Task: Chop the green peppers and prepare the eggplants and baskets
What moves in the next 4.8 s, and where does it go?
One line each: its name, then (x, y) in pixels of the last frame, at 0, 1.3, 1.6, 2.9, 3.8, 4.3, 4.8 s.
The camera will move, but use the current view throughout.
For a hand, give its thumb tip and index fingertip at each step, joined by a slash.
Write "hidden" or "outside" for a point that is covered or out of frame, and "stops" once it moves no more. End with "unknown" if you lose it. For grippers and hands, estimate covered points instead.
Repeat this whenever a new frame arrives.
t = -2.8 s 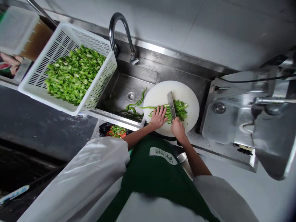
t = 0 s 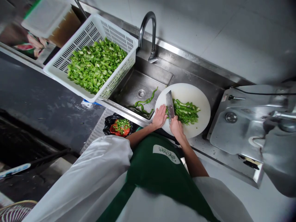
steel cleaver with black handle: (170, 105) (201, 120) hidden (196, 121) (167, 103) (189, 139) (199, 120)
sliced green pepper pile: (184, 112) (183, 113) (183, 111) (189, 112) (187, 109) (187, 109) (198, 114)
left hand: (165, 115)/(165, 107) (182, 127)/(181, 111) (190, 125)/(187, 111) (196, 125)/(197, 116) (107, 75)/(111, 71) (171, 117)/(183, 103) (187, 122)/(200, 115)
right hand: (173, 120)/(173, 120) (199, 133)/(198, 135) unknown

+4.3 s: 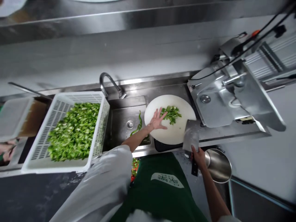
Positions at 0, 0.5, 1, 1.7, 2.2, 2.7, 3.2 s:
steel cleaver with black handle: (191, 138) (187, 117) (177, 116) (86, 116) (106, 114) (174, 119) (177, 120)
sliced green pepper pile: (172, 114) (182, 113) (177, 113) (86, 117) hidden hidden hidden
left hand: (166, 129)/(166, 112) (180, 124)/(184, 112) (179, 120)/(178, 112) (93, 119)/(85, 110) (85, 152)/(86, 147) unknown
right hand: (191, 145)/(195, 150) (185, 125)/(187, 129) (174, 124)/(176, 128) (94, 130)/(95, 131) (120, 128)/(123, 129) (178, 131)/(181, 132) (179, 133)/(183, 135)

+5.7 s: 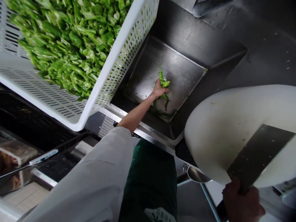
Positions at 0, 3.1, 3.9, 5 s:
steel cleaver with black handle: (259, 157) (236, 164) stops
bunch of whole long green peppers: (163, 86) (166, 84) (172, 70) (176, 52)
left hand: (168, 88)/(166, 79) (173, 92)/(173, 88) (175, 72)/(182, 62) (193, 42)/(186, 37)

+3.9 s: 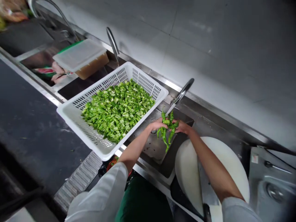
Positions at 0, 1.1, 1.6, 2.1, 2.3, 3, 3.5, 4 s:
steel cleaver with black handle: (207, 188) (207, 188) (207, 188) (207, 188) (207, 181) (225, 190) (183, 149) (223, 176)
bunch of whole long green peppers: (167, 128) (167, 122) (165, 125) (159, 137) (157, 141) (147, 171) (131, 192) (125, 187)
left hand: (167, 128)/(169, 124) (172, 118)/(169, 115) (171, 120)/(170, 119) unknown
right hand: (171, 118)/(169, 121) (181, 114)/(179, 113) (178, 109)/(178, 110) (211, 177)/(209, 172) (204, 220)/(207, 211) (210, 214)/(209, 211) (184, 162)/(183, 169) (224, 196)/(224, 201)

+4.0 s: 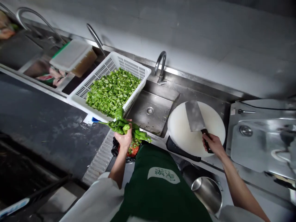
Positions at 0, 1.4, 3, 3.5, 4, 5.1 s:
steel cleaver with black handle: (196, 118) hidden (226, 139) (223, 138) (223, 138) (226, 136)
bunch of whole long green peppers: (124, 127) (141, 122) (197, 124) (208, 125) (199, 122) (198, 119)
left hand: (132, 123)/(130, 122) (148, 120)/(145, 119) (197, 135)/(202, 126) (207, 119)/(206, 119) (197, 122)/(198, 121) (198, 131)/(200, 125)

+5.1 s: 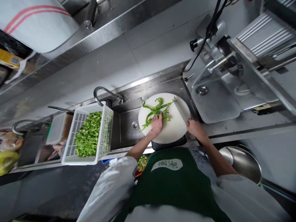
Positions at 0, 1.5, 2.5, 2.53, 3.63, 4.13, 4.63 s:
steel cleaver with black handle: (181, 112) (179, 130) (182, 127) (182, 127) (180, 125) (179, 120) (176, 119)
left hand: (162, 122)/(162, 115) (168, 128)/(170, 125) (166, 118)/(166, 117) (165, 118)/(166, 116) (163, 114)/(165, 113) (162, 120)/(164, 119) (157, 114)/(161, 114)
right hand: (187, 123)/(187, 125) (192, 146)/(193, 149) (194, 141)/(196, 144) (195, 141)/(196, 144) (192, 136)/(193, 139) (187, 135)/(189, 138) (183, 132)/(185, 136)

